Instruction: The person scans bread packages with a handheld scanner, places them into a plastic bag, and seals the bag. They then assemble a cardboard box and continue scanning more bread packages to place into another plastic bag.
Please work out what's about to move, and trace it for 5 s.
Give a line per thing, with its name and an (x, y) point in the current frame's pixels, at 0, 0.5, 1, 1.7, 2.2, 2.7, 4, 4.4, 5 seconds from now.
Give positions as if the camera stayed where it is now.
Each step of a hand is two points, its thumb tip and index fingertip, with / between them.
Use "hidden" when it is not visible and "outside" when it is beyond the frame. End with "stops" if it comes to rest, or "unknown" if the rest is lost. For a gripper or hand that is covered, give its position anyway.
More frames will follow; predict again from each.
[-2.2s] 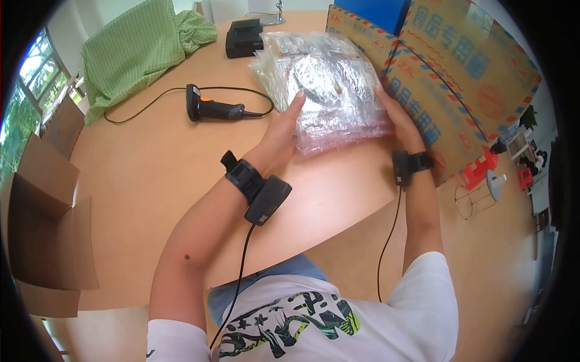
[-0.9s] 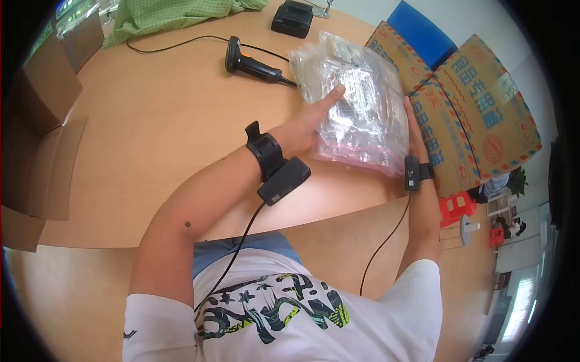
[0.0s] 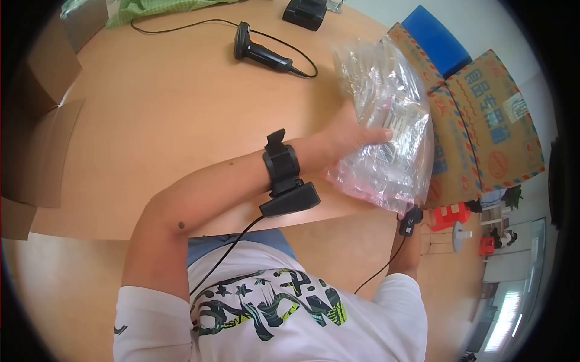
stack of clear bags filled with bread: (382, 127) (387, 117) (48, 134) (28, 153) (29, 138) (24, 141) (11, 164) stops
clear zip bag: hidden hidden hidden hidden hidden hidden (79, 133) (102, 120) (88, 54)
wrapped bread slice: hidden hidden hidden hidden hidden hidden hidden (124, 66) (114, 45)
wrapped bread slice: hidden hidden hidden hidden hidden hidden hidden (123, 111) (93, 117)
wrapped bread slice: hidden hidden hidden hidden hidden hidden hidden (95, 116) (100, 71)
left hand: (393, 133)/(383, 99) (403, 153)/(384, 74) (37, 120)/(67, 68) (24, 169)/(10, 158) (29, 162)/(16, 153) unknown
right hand: (429, 152)/(407, 141) (430, 157)/(406, 139) (210, 30)/(173, 38) (48, 109)/(54, 115) (47, 134)/(55, 132) (97, 107)/(99, 108) (124, 86)/(131, 92) (135, 39)/(138, 41) unknown

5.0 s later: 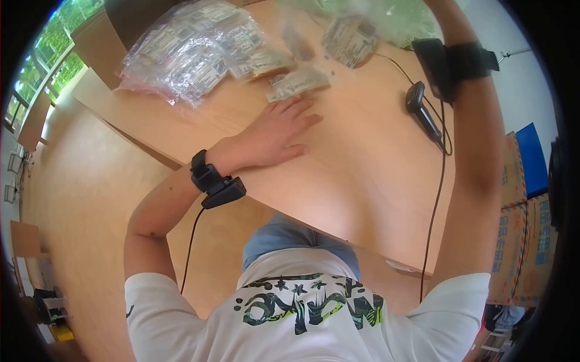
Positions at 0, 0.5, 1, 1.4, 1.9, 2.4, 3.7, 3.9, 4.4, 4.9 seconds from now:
clear zip bag: (349, 36) (453, 59) (474, 120) (376, 141) (368, 142) stops
clear zip bag: hidden hidden hidden hidden (206, 51) (204, 49) (265, 22) (312, 11) (445, 70) (375, 118)
wrapped bread slice: (350, 41) (369, 78) (357, 101) (286, 71) (300, 71) (292, 71) (315, 81) stops
wrapped bread slice: (299, 83) (310, 87) (249, 91) stops
wrapped bread slice: (297, 43) (265, 35) (265, 35) (265, 35) (265, 35) (265, 35) hidden hidden hidden hidden
left hand: (303, 148)/(318, 117) (300, 121)/(315, 93) (369, 119)/(371, 101) (297, 84)/(300, 65) outside (212, 3)/(203, 5) outside (196, 18)/(199, 2) (215, 203)/(197, 164) (322, 200)/(303, 164)

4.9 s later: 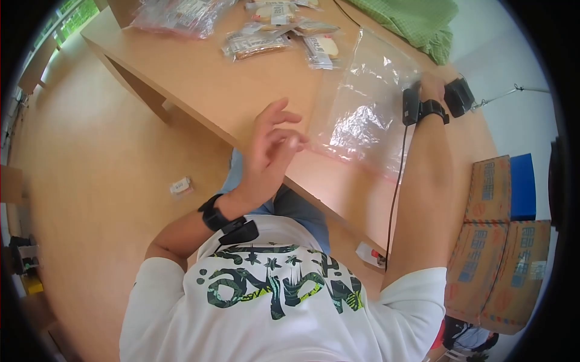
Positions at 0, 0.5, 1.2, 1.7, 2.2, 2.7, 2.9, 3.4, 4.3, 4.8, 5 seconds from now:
clear zip bag: (372, 104) hidden hidden hidden (322, 82) (371, 114) (362, 112) (348, 109) stops
wrapped bread slice: (180, 186) (180, 186) (186, 186) (182, 173) (229, 166) (265, 225) (273, 165) (383, 93) (311, 27) (310, 57) (310, 57)
left hand: (292, 139)/(281, 103) (184, 203)/(183, 198) (185, 193)/(180, 180) (184, 174)/(181, 175) (223, 159)/(229, 151) (250, 221)/(253, 211) (261, 150)/(258, 139) (380, 73)/(377, 81) (287, 26)/(297, 14) (230, 61)/(236, 36) (224, 27)/outside
right hand: (425, 75)/(426, 80) (255, 31)/(260, 8) (163, 78)/(173, 48) (182, 87)/(179, 50) (152, 99)/(145, 81) (359, 130)/(378, 98) (337, 139)/(352, 112) (423, 95)/(405, 82) (345, 23)/(339, 25) (351, 140)/(352, 98) (358, 140)/(357, 99)

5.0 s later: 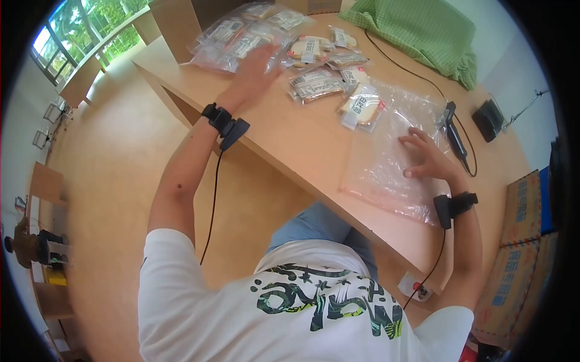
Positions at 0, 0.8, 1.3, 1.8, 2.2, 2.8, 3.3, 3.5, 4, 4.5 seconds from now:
clear zip bag: (396, 156) (396, 156) (396, 156) (396, 156) (396, 156) (396, 156) (396, 156) (396, 156) (396, 156) (405, 134)
clear zip bag: (399, 149) (399, 149) (399, 149) (399, 149) (399, 149) (399, 149) (399, 149) (399, 149) (399, 149) (401, 137)
clear zip bag: (246, 38) (284, 59) (289, 64) (329, 42) (348, 21) (369, 21) (418, 110) (416, 147) (405, 142) (400, 132)
wrapped bread slice: (362, 106) (362, 106) (362, 106) (362, 106) (362, 106) (362, 106) (362, 106) (362, 106) (362, 106) (364, 84)
left hand: (284, 73)/(279, 46) (266, 20)/(253, 11) (270, 4)/(266, 6) outside outside outside (395, 26)/(405, 35) (397, 101)/(397, 89) (351, 90)/(360, 73) (357, 106)/(369, 77)
right hand: (407, 177)/(403, 139) (384, 84)/(379, 78) (325, 88)/(321, 65) (340, 81)/(336, 63) (310, 103)/(301, 84) (421, 26)/(420, 29) (459, 90)/(453, 87) (445, 134)/(444, 129) (441, 132)/(444, 127) (430, 129)/(450, 120)

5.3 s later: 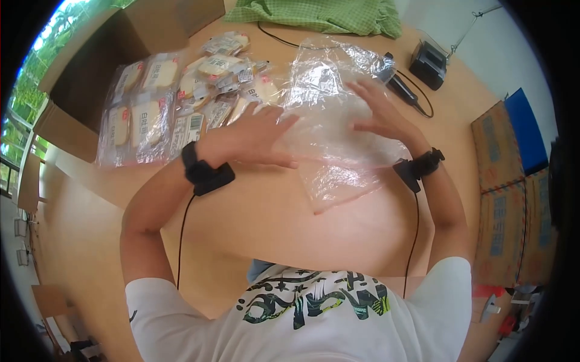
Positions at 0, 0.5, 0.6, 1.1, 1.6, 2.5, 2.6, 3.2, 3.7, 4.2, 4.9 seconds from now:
clear zip bag: (340, 136) (356, 135) (369, 143) stops
clear zip bag: (343, 122) (358, 121) (365, 124) stops
clear zip bag: (340, 109) (357, 111) (370, 124) stops
clear zip bag: (142, 109) (142, 109) (142, 109) (142, 109) (138, 117) (127, 88) (151, 65) (319, 102) (293, 89) (250, 37) (284, 30)
left hand: (287, 164)/(292, 116) (288, 144)/(294, 101) (258, 113)/(252, 73) (121, 100)/(97, 107) (115, 110)/(111, 119) (109, 52)/(122, 41) (127, 25)/(143, 11) (247, 25)/outside (293, 170)/(319, 142) outside outside
right hand: (356, 125)/(355, 84) (395, 145)/(378, 135) (390, 137)/(376, 128) (248, 170)/(223, 140) (197, 151)/(204, 139) (173, 93)/(170, 118) (192, 72)/(184, 97) (321, 79)/(314, 67) (323, 53)/(305, 59) (302, 46)/(293, 58) (433, 40)/(415, 29)

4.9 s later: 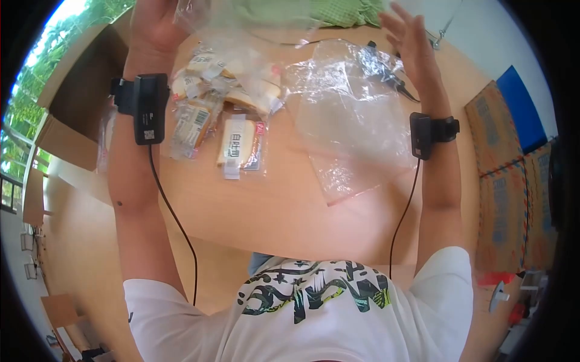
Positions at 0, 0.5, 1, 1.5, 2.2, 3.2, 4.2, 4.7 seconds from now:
clear zip bag: (249, 32) (349, 99) (348, 113) (346, 105) stops
clear zip bag: (132, 119) (132, 119) (132, 119) (132, 119) (143, 117) (168, 73) (180, 40) (423, 45)
left hand: outside (282, 30)/(275, 22) (331, 161)/(329, 126) (128, 92)/(112, 90) (109, 119)/(106, 122) (135, 78)/(133, 73) (117, 69)/(107, 66) (141, 62)/(132, 55)
right hand: (403, 21)/(388, 13) (409, 97)/(407, 107) (387, 119)/(386, 93) (224, 80)/(216, 84) (213, 122)/(203, 119) (210, 31)/(217, 14) outside unknown

